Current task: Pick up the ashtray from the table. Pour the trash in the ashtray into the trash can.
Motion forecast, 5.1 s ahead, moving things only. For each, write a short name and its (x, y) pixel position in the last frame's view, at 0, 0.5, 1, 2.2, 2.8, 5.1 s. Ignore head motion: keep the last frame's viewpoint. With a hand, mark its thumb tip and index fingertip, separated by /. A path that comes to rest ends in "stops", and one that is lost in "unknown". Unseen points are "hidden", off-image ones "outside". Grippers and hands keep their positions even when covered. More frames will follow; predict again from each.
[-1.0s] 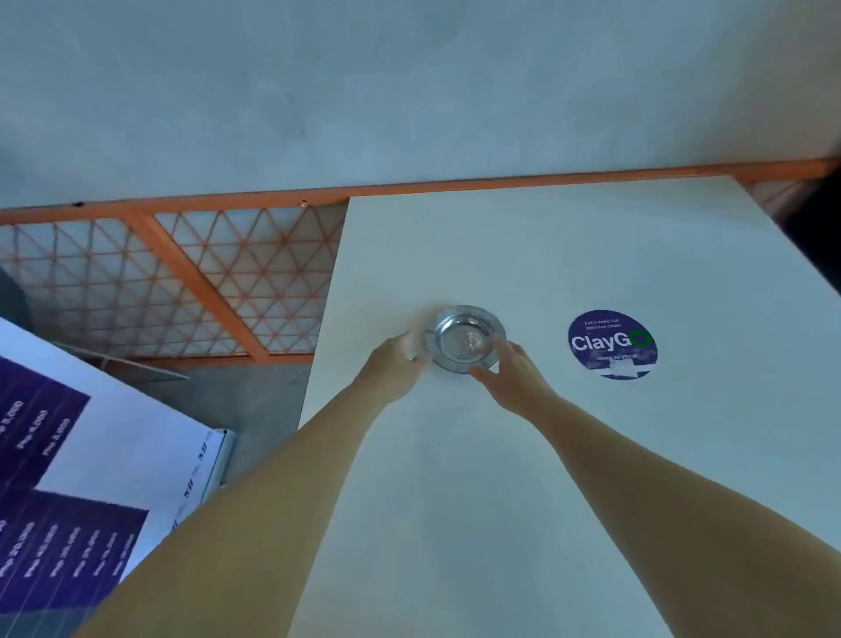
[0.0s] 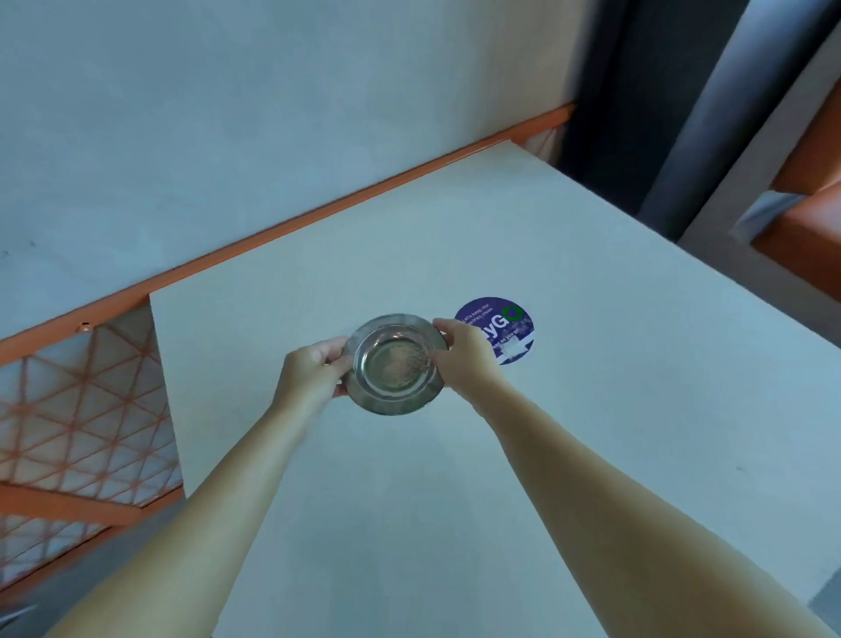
round metal ashtray: (394, 364) (653, 416) outside outside (719, 295) (671, 307)
left hand: (355, 353)/(372, 344) (595, 390)/(610, 352) outside outside/(830, 230) (690, 284)/(678, 278) (655, 299)/(642, 274)
right hand: (442, 353)/(419, 348) (720, 412)/(709, 363) outside outside (732, 283)/(723, 282) (682, 296)/(674, 296)

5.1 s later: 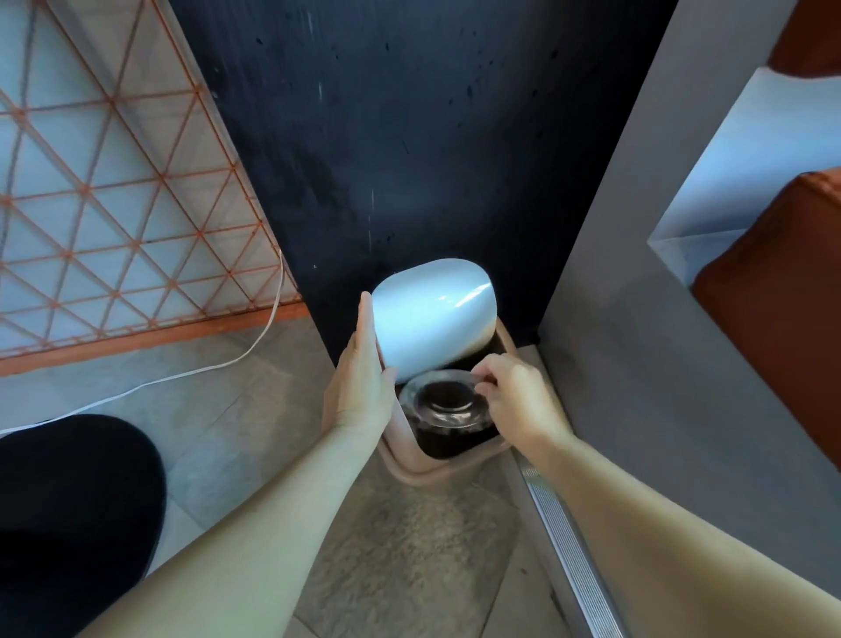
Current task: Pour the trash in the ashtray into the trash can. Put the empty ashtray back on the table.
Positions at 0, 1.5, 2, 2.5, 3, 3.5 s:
white trash can lid: (434, 317) (426, 380) (426, 380) (426, 380) hidden hidden

